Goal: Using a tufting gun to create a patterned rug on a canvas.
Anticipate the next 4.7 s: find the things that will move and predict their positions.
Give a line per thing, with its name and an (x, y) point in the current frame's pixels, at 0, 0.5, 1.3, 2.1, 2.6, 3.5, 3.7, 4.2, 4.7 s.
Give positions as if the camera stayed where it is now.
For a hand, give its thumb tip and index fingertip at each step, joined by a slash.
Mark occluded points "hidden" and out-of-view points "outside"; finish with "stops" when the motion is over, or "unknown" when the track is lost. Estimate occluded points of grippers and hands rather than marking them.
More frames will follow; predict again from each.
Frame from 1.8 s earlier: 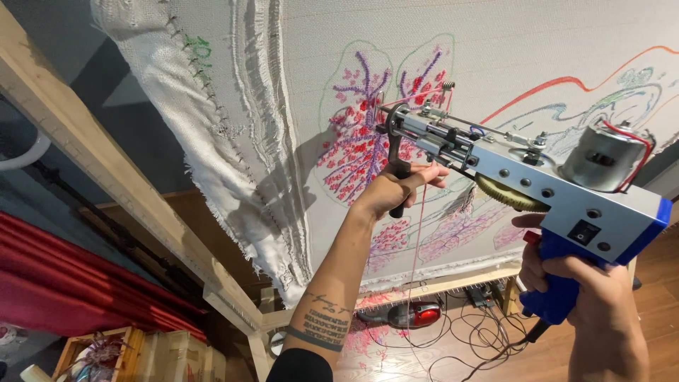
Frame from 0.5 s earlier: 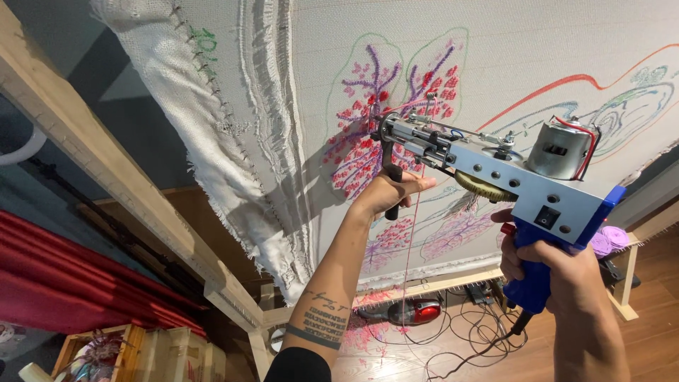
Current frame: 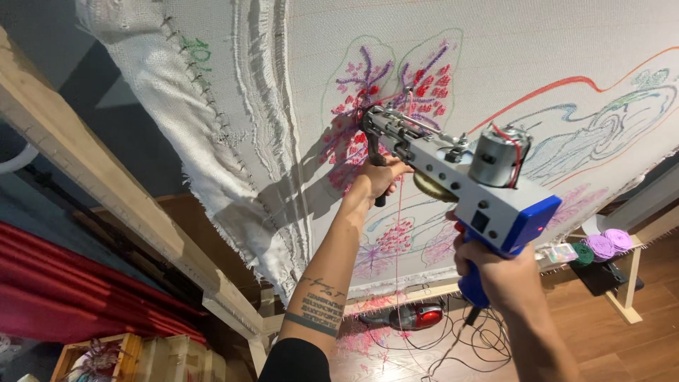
blue and silver tufting gun: (465, 186) (461, 179) (529, 204) (568, 228) (558, 236) (526, 244) (523, 248) (532, 253) (534, 255)
pink yarn strand: (400, 218) (402, 204) (443, 227) (463, 245) (449, 252) (420, 271) (419, 277) (417, 283) (416, 282)
left hand: (410, 169)/(409, 168) (403, 157)/(406, 161) (432, 185)/(440, 181) (360, 130)/(351, 122) (346, 129)/(347, 128) (425, 228)/(430, 233) (429, 239)/(434, 237) (424, 255)/(429, 251) (424, 259)/(427, 257)
right hand: (465, 256)/(462, 218) (460, 241)/(460, 206) (537, 286)/(515, 233) (573, 307)/(546, 257) (565, 318)/(536, 267) (550, 314)/(517, 275) (549, 319)/(511, 278) (555, 320)/(517, 285) (559, 322)/(520, 285)

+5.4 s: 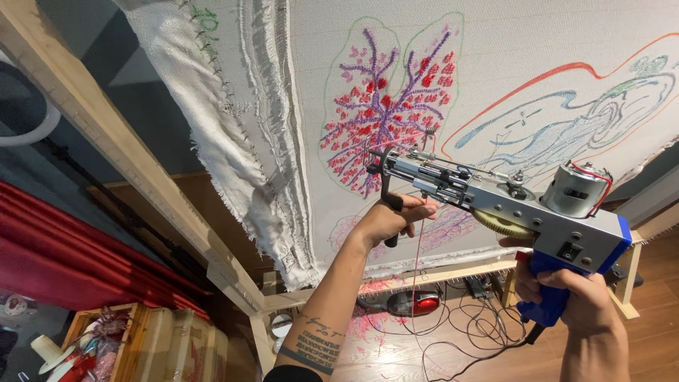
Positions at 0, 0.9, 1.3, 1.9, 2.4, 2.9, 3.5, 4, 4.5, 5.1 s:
blue and silver tufting gun: (528, 219) (524, 187) (519, 180) (489, 162) (461, 160) (483, 162) (551, 179) (529, 176) (523, 170) (488, 164)
pink yarn strand: (418, 246) (420, 211) (417, 208) (414, 195) (411, 185) (434, 191) (443, 208) (428, 213) (427, 212) (420, 198)
left hand: (431, 210)/(434, 210) (427, 169)/(426, 171) (425, 166)/(424, 163) (413, 153)/(413, 149) (402, 138)/(401, 140) (415, 143)/(412, 133) (446, 166)/(452, 164) (434, 176)/(438, 177) (436, 175)/(436, 174) (428, 156)/(426, 154)
right hand: (549, 281)/(512, 243) (530, 248)/(510, 212) (524, 244)/(505, 205) (488, 228)/(487, 195) (457, 214)/(456, 185) (480, 223)/(480, 185) (562, 258)/(544, 204) (540, 250)/(515, 208) (537, 243)/(511, 205) (498, 236)/(488, 196)

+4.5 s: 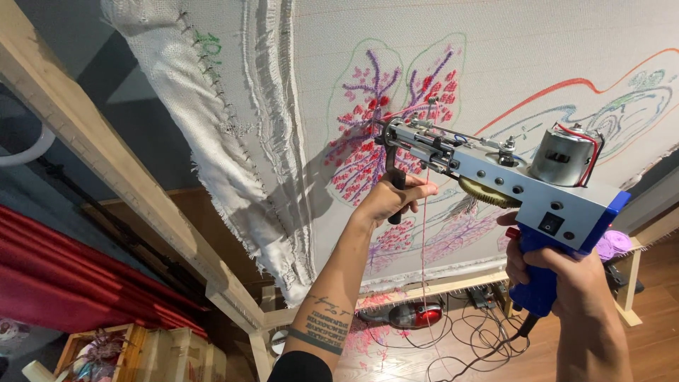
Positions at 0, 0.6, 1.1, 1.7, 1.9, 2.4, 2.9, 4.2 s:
blue and silver tufting gun: (517, 187) (483, 181) (461, 176) (491, 181) (522, 192) (562, 199) (422, 210) (379, 243)
pink yarn strand: (423, 228) (417, 214) (419, 205) (447, 214) (443, 220) (456, 227) (364, 257) (342, 281)
left hand: (431, 191)/(432, 191) (424, 173)/(421, 170) (414, 154)/(415, 158) (433, 165)/(432, 162) (446, 175)/(448, 172) (452, 182)/(458, 177) (354, 218)/(360, 215) (316, 256)/(323, 259)
right hand: (533, 260)/(506, 222) (494, 253)/(483, 213) (463, 233)/(461, 200) (499, 249)/(490, 203) (541, 270)/(521, 215) (580, 281)/(553, 232) (537, 182)/(458, 189) (374, 102)/(376, 99)

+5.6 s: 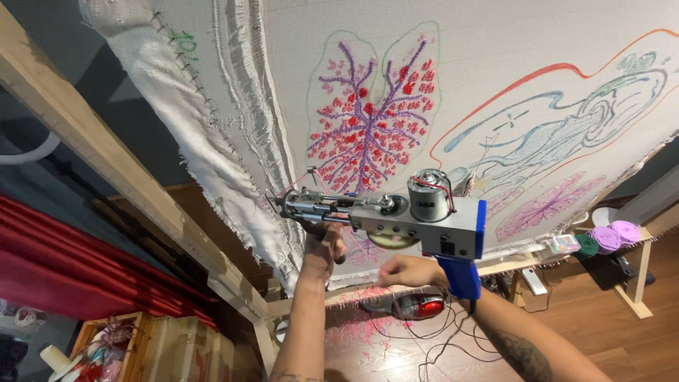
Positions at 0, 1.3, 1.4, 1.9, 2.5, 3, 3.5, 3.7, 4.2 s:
blue and silver tufting gun: (408, 225) (377, 302) (369, 299) (378, 288) (432, 209) (482, 238) (492, 234) (499, 238) (502, 240)
pink yarn strand: (371, 278) (418, 147) (408, 179) (438, 227) (363, 279) (386, 288) stops
left hand: (335, 221)/(333, 228) (313, 291)/(314, 306) (302, 293)/(301, 305) (316, 263)/(316, 253) (356, 231)/(361, 229) (381, 247)/(389, 248) (392, 252)/(400, 249) (398, 252)/(405, 252) (406, 252)/(405, 244)
right hand: (381, 283)/(389, 288) (486, 11)/(467, 39) (431, 108)/(423, 120) (442, 192)/(440, 197) (547, 273)/(483, 242) (500, 277)/(486, 272) (512, 286)/(491, 273) (518, 289)/(493, 274) (521, 290)/(496, 276)

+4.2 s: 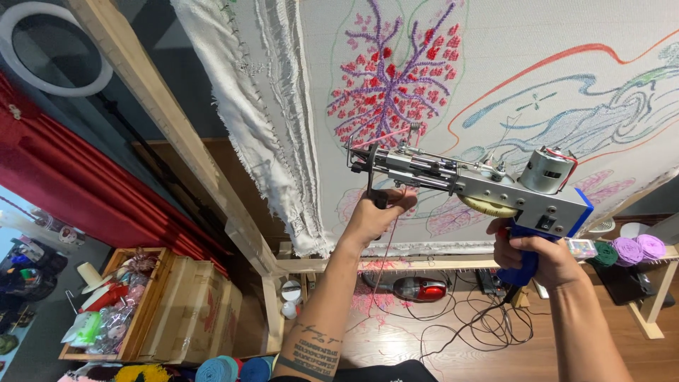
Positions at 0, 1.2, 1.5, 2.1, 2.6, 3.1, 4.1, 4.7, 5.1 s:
blue and silver tufting gun: (505, 197) (524, 166) (530, 161) (550, 162) (558, 147) (549, 135) (543, 126) (591, 134) (613, 134)
pink yarn strand: (390, 238) (395, 221) (401, 206) (416, 192) (433, 173) (436, 164) (425, 146) (439, 164) (439, 160)
left hand: (412, 202)/(412, 197) (421, 159)/(418, 160) (432, 142)/(433, 141) (450, 136)/(453, 130) (458, 114)/(464, 110) (459, 105)/(461, 100) (473, 93)/(474, 95) (470, 114)/(479, 119) (476, 106)/(485, 108)
right hand: (516, 245)/(494, 232) (528, 220)/(506, 204) (524, 220)/(516, 193) (533, 219)/(526, 195) (527, 211)/(527, 180) (514, 195)/(516, 164) (515, 182)/(520, 143) (566, 213)/(565, 168) (581, 208)/(569, 171)

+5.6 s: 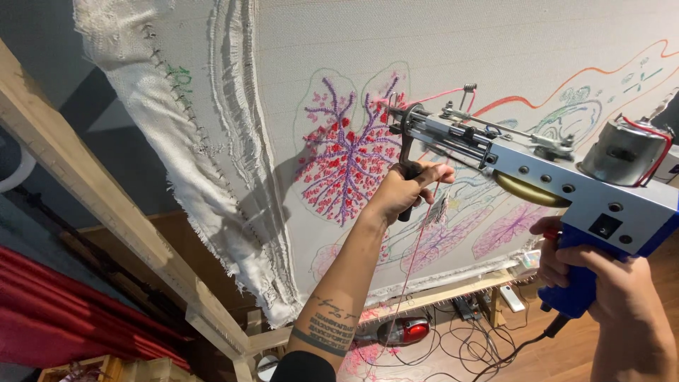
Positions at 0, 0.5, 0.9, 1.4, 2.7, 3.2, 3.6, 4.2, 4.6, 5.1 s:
blue and silver tufting gun: (564, 186) (545, 181) (526, 174) (519, 164) (499, 162) (552, 172) (558, 176) (531, 174) (521, 168) (476, 167)
pink yarn strand: (422, 228) (417, 226) (407, 223) (412, 213) (404, 196) (417, 209) (417, 214) (413, 220) (411, 214) (396, 198)
left hand: (441, 168)/(449, 175) (437, 177)/(441, 182) (427, 176)/(431, 179) (435, 160)/(436, 168) (431, 146)/(430, 146) (441, 156)/(449, 160) (444, 171)/(448, 172) (440, 174)/(434, 182) (438, 166)/(428, 178) (418, 147)/(416, 154)
right hand: (563, 257)/(542, 226) (546, 248)/(525, 216) (527, 241)/(509, 209) (515, 232)/(502, 199) (492, 223)/(487, 186) (547, 241)/(533, 204) (556, 249)/(541, 212) (532, 246)/(517, 206) (518, 235)/(507, 202) (475, 222)/(472, 190)

